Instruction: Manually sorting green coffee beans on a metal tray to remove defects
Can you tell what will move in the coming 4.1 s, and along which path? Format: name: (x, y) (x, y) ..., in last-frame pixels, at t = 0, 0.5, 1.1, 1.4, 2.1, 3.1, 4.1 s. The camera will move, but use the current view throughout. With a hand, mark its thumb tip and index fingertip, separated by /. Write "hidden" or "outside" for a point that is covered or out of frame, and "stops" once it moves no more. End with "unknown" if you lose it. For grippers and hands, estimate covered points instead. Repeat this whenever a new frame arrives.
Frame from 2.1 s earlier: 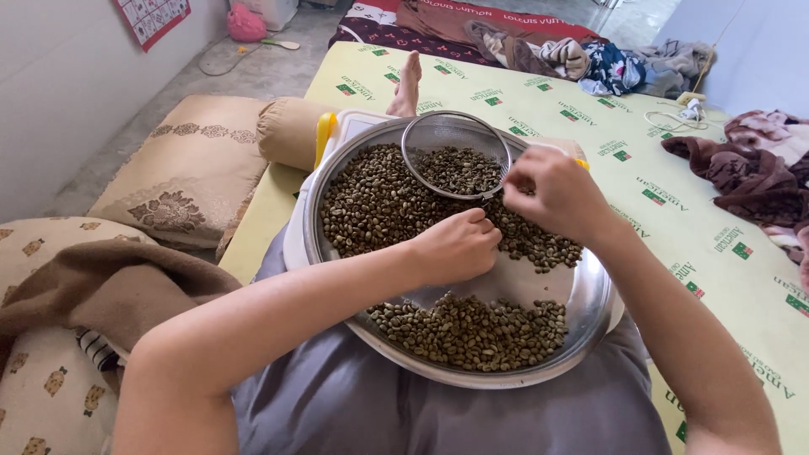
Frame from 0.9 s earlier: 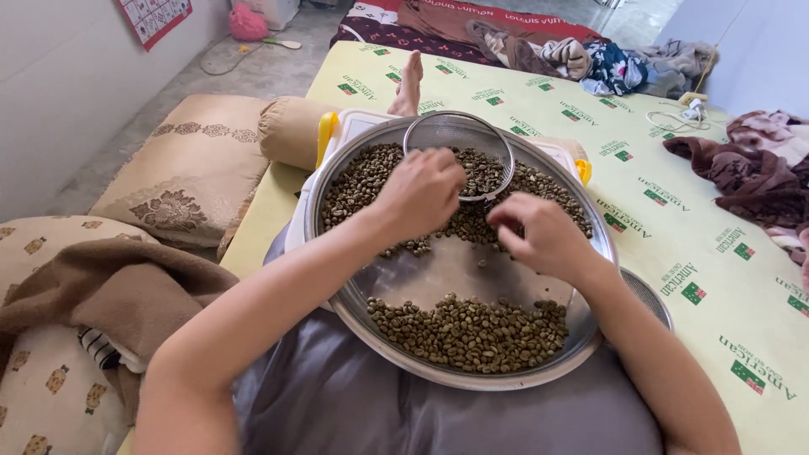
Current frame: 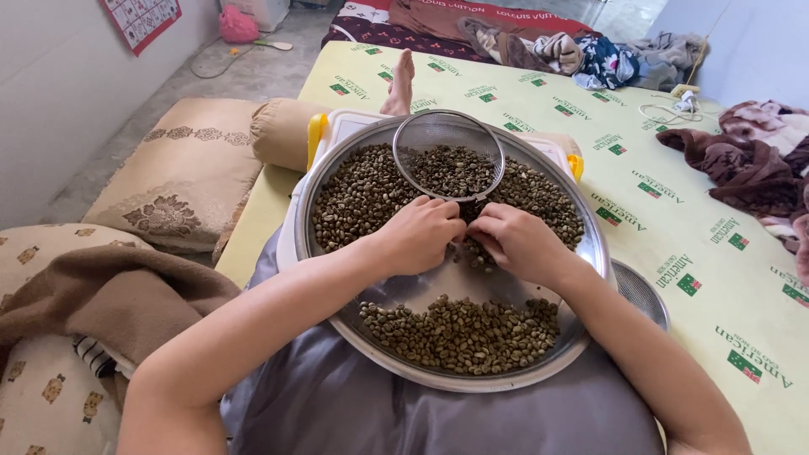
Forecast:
small bunch of green coffee beans: (471, 245) (465, 242) (479, 247) (482, 249) (482, 254) (489, 258) (493, 258)
left hand: (447, 236)/(452, 242) (444, 226)/(449, 233) (448, 228)/(455, 234) (452, 244)/(458, 253) (458, 249)/(463, 253) (473, 256)/(477, 252) (482, 204)/(480, 209)
right hand: (480, 237)/(477, 236) (477, 236)/(486, 236) (502, 229)/(501, 226) (503, 243)/(492, 242) (491, 244)/(500, 243) (492, 241)/(497, 242) (522, 249)/(521, 249)

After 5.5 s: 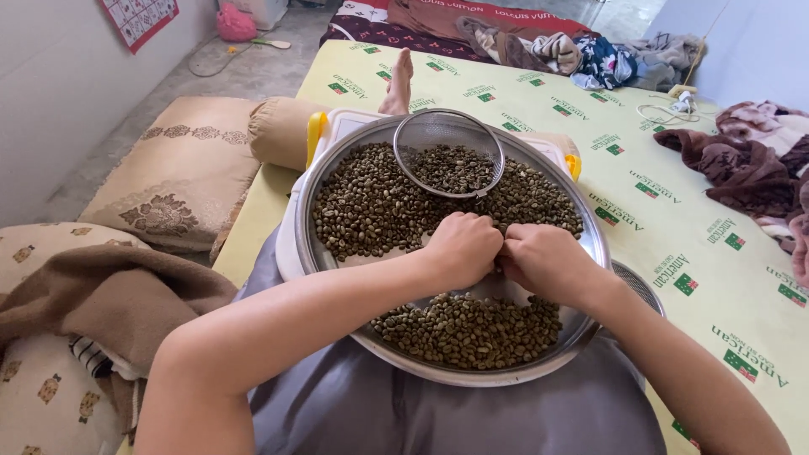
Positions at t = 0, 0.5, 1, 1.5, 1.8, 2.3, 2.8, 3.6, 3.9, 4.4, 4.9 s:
small bunch of green coffee beans: (497, 265) (480, 263) (498, 265) (504, 263) (491, 264) (480, 262) (472, 264) hidden hidden hidden hidden
left hand: (486, 256)/(478, 251) (451, 168)/(448, 175) (482, 260)/(482, 255) (489, 258)/(488, 257) (470, 196)/(466, 198) (435, 187)/(434, 190) (446, 261)/(456, 255) (433, 255)/(446, 264) (432, 258)/(445, 264) (463, 276)/(470, 280) (459, 292)/(467, 294)
right hand: (504, 264)/(518, 259) (499, 261)/(503, 260) (492, 209)/(504, 204) (504, 162)/(502, 161) (522, 249)/(513, 247) (507, 257)/(499, 251) (497, 263)/(480, 262) (490, 300)/(477, 303) (480, 305)/(481, 300) (479, 172)/(473, 151) (524, 251)/(521, 248)

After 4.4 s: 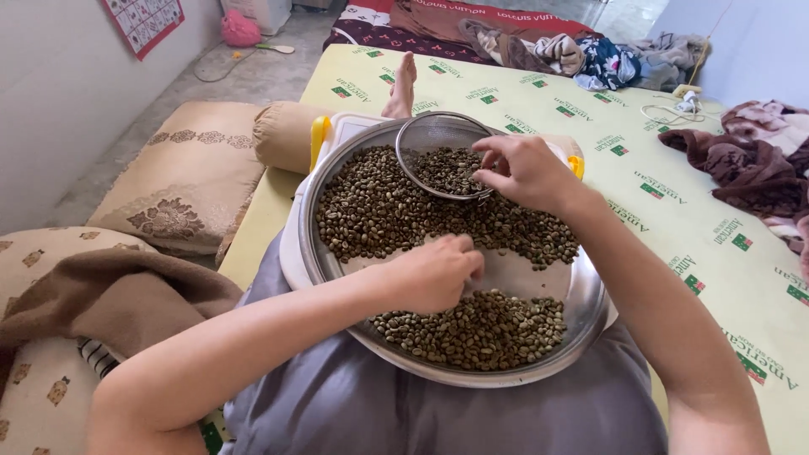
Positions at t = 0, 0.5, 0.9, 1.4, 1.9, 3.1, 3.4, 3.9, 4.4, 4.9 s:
left hand: (465, 277)/(472, 281) (461, 293)/(469, 295) (487, 247)/(491, 245) (496, 245)/(491, 245) (497, 239)/(488, 241) (456, 219)/(461, 214) (439, 164)/(438, 159) (431, 202)/(431, 204) (429, 240)/(431, 226) (480, 385)/(449, 342)
right hand: (480, 173)/(474, 152) (526, 251)/(522, 249) (525, 256)/(521, 246) (528, 256)/(528, 254) (530, 251)/(531, 254) (510, 249)/(512, 250) (484, 171)/(485, 167) (472, 197)/(468, 197) (460, 245)/(455, 234) (467, 241)/(455, 223)

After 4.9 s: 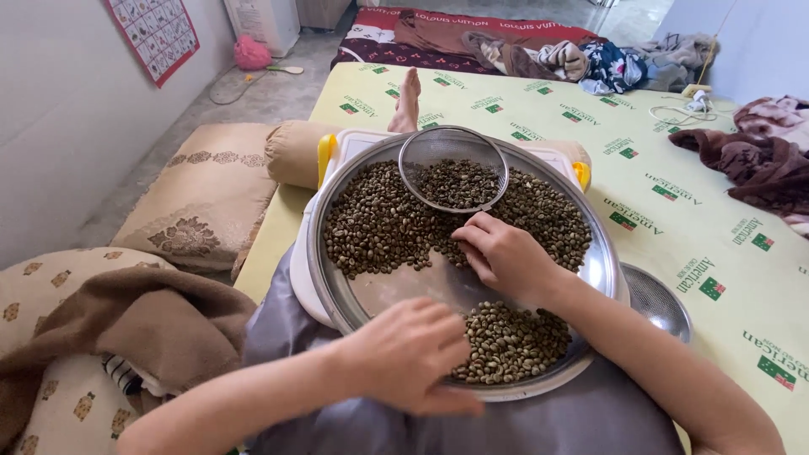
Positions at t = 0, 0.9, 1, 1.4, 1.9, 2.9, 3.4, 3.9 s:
left hand: (484, 400)/(452, 356) (434, 286)/(437, 282) (439, 236)/(443, 237) (434, 245)/(434, 248) (431, 256)/(428, 251) (440, 237)/(436, 248) (447, 258)/(450, 258) (442, 261)/(440, 259)
right hand: (470, 253)/(457, 235) (476, 249)/(469, 248) (473, 252)/(467, 249) (476, 258)/(467, 255) (477, 258)/(468, 253) (457, 268)/(462, 264) (483, 243)/(474, 248) (469, 272)/(467, 270)

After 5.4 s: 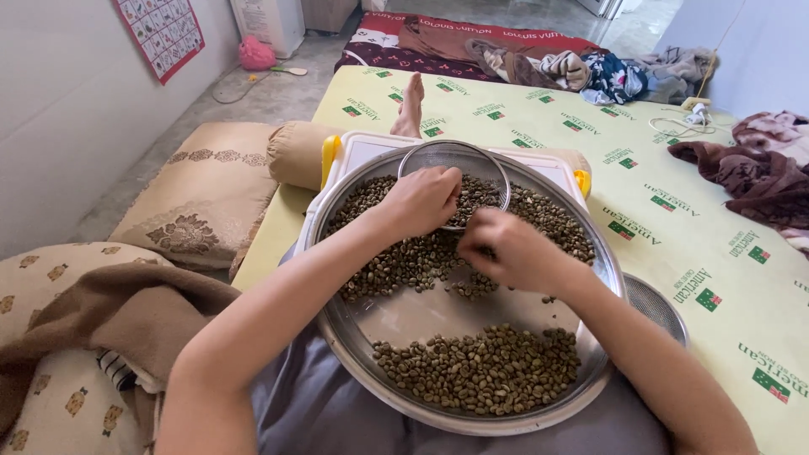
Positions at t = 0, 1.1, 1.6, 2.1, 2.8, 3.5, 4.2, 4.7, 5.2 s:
left hand: (452, 199)/(448, 191) (437, 273)/(435, 269) (445, 243)/(439, 245) (430, 214)/(428, 211) (447, 262)/(442, 256) (450, 251)/(444, 247) (443, 264)/(445, 254) (423, 194)/(427, 194) (454, 272)/(459, 272)
right hand: (468, 254)/(468, 253) (465, 284)/(475, 274) (483, 208)/(481, 208) (455, 267)/(456, 259) (486, 200)/(490, 199) (479, 216)/(481, 214) (476, 225)/(476, 222) (492, 273)/(501, 270) (488, 278)/(492, 278)

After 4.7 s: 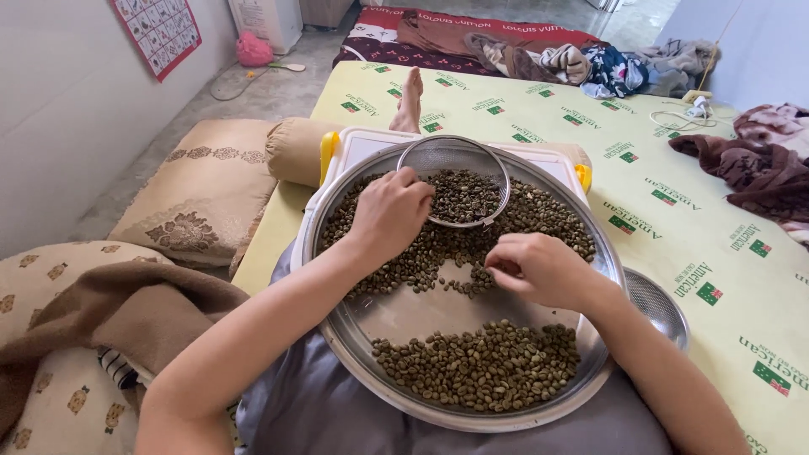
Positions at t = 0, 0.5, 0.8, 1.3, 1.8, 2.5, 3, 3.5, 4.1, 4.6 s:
left hand: (424, 194)/(428, 194) (455, 273)/(460, 273) (455, 279)/(457, 286) (449, 279)/(450, 285) (458, 286)/(460, 286) (463, 282)/(464, 279) (474, 282)/(471, 277) (475, 274)/(475, 271) (443, 210)/(445, 214) (455, 238)/(452, 237)
right hand: (494, 274)/(503, 271) (490, 279)/(494, 279) (486, 279)/(493, 281) (483, 287)/(486, 278) (487, 213)/(493, 208) (505, 295)/(499, 296) (492, 284)/(500, 284) (493, 284)/(501, 278) (495, 257)/(486, 258) (493, 285)/(492, 281)

